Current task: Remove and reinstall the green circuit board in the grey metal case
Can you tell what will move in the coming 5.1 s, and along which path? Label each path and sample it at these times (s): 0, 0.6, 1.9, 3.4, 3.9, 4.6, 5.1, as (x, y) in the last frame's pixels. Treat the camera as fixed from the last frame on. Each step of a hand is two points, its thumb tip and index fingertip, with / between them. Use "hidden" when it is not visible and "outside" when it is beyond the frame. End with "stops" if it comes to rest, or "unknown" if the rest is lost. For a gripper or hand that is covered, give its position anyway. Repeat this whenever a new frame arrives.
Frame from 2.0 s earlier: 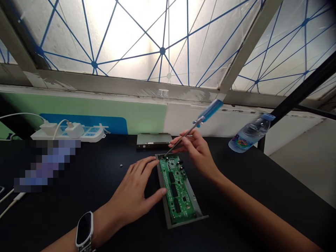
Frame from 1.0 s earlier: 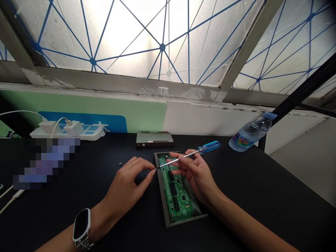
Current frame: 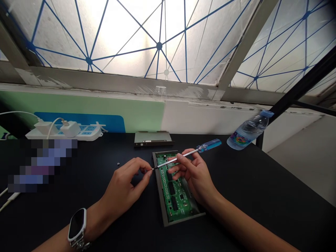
blue-handled screwdriver: (190, 153) (191, 152) (200, 148) (211, 138) (177, 108) (172, 120) (169, 120)
grey metal case with green circuit board: (175, 187) (175, 187) (175, 187) (163, 191) (165, 183) stops
small screw: (153, 169) hidden hidden (120, 167) stops
left hand: (148, 171)/(151, 174) (121, 164)/(122, 167) (129, 169)/(137, 164) (149, 158)/(159, 160) (154, 160)/(156, 154) stops
right hand: (177, 154)/(184, 154) (180, 153)/(185, 154) (188, 147)/(193, 150) (193, 141)/(196, 141) (162, 122)/(165, 124) (160, 132)/(162, 132) (156, 134)/(159, 139)

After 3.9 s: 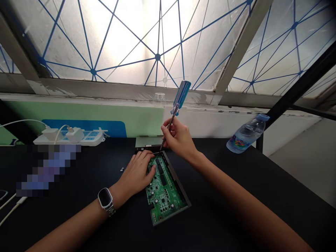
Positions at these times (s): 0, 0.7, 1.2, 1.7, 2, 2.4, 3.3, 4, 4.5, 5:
blue-handled screwdriver: (174, 115) (171, 125) stops
right hand: (161, 128)/(163, 130) (159, 137)/(161, 137) (155, 140)/(159, 144) (161, 127)/(169, 125) (160, 126)/(173, 128) (160, 127)/(171, 130) (159, 127)/(169, 130) (163, 124)/(164, 127) (164, 124)/(163, 124) (163, 125)/(168, 122)

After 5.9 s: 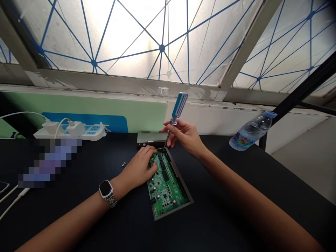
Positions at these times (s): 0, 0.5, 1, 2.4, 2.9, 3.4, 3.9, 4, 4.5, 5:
blue-handled screwdriver: (174, 120) (170, 120) (170, 119) (174, 119) (175, 120) (171, 119) (170, 119) (173, 117) (193, 140) (195, 146)
small screw: hidden hidden hidden hidden hidden hidden hidden hidden (171, 160) (164, 164)
left hand: (155, 161)/(159, 154) (155, 161)/(159, 154) (155, 161)/(159, 154) (155, 161)/(159, 154) (155, 161)/(160, 154) (155, 161)/(160, 154) (155, 161)/(160, 154) (156, 161)/(159, 154) (155, 161)/(158, 154) (157, 172)/(157, 172)
right hand: (167, 127)/(166, 127) (166, 130)/(164, 134) (164, 132)/(165, 133) (163, 134)/(163, 134) (163, 135)/(164, 131) (163, 133)/(160, 132) (164, 135)/(162, 134) (165, 133)/(165, 131) (182, 142)/(188, 143) (180, 151)/(186, 149)

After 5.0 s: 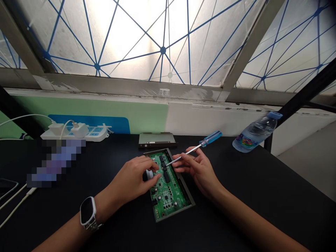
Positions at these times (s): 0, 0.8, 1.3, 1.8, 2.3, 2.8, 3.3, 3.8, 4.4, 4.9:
blue-handled screwdriver: (196, 148) (196, 151) (195, 152) (196, 151) (194, 154) (198, 152) (192, 153) stops
small screw: (165, 166) (160, 167) (158, 165) (159, 167) (158, 165) (146, 165) (136, 165) (128, 165) stops
left hand: (158, 174)/(158, 174) (156, 169)/(159, 171) (154, 168)/(157, 170) (156, 169)/(158, 171) (157, 165)/(156, 168) (140, 158)/(141, 160) (125, 164)/(126, 167) (128, 167)/(130, 166) (120, 168)/(129, 165) (127, 165)/(130, 166)
right hand: (181, 152)/(187, 151) (180, 155)/(184, 154) (181, 154)/(187, 154) (181, 154)/(186, 155) (180, 156)/(184, 155) (185, 151)/(189, 153) (180, 155)/(184, 157) (178, 156)/(182, 159) stops

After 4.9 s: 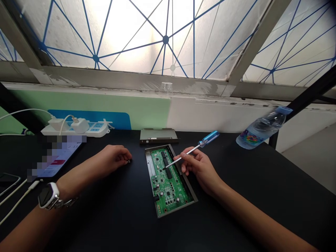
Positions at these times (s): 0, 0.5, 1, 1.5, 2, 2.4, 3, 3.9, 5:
blue-handled screwdriver: (194, 148) (193, 148) (194, 147) (194, 148) (197, 133) (168, 112) (166, 116) (162, 118) (168, 117)
grey metal case with green circuit board: (170, 180) (170, 180) (170, 180) (170, 180) (176, 181) (177, 180) stops
left hand: (128, 161)/(131, 161) (132, 162)/(132, 165) (138, 162)/(140, 155) (154, 220)/(152, 146) (163, 223)/(160, 148) (164, 213)/(158, 147) (161, 219)/(157, 147) (162, 223)/(158, 148) (166, 223)/(161, 148)
right hand: (180, 152)/(184, 155) (180, 152)/(183, 156) (181, 150)/(184, 154) (182, 149)/(185, 155) (179, 142)/(182, 146) (158, 128)/(162, 132) (157, 131)/(160, 136) (156, 135)/(155, 138) (160, 117)/(170, 120)

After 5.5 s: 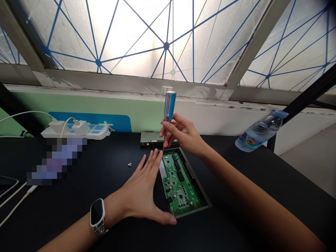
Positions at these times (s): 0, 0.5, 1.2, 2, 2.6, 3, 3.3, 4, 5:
left hand: (172, 224)/(162, 150) (172, 221)/(163, 151) (170, 140)/(176, 140) (168, 144)/(170, 142) (168, 144)/(171, 143) (165, 147)/(169, 145) (160, 151)/(166, 153) (167, 144)/(173, 145) (168, 140)/(166, 151)
right hand: (162, 123)/(167, 125) (164, 119)/(175, 122) (169, 118)/(166, 121) (164, 132)/(167, 134) (165, 131)/(163, 132) (163, 132)/(169, 132) (166, 130)/(165, 132) (164, 129)/(161, 129) (161, 135)/(158, 132)

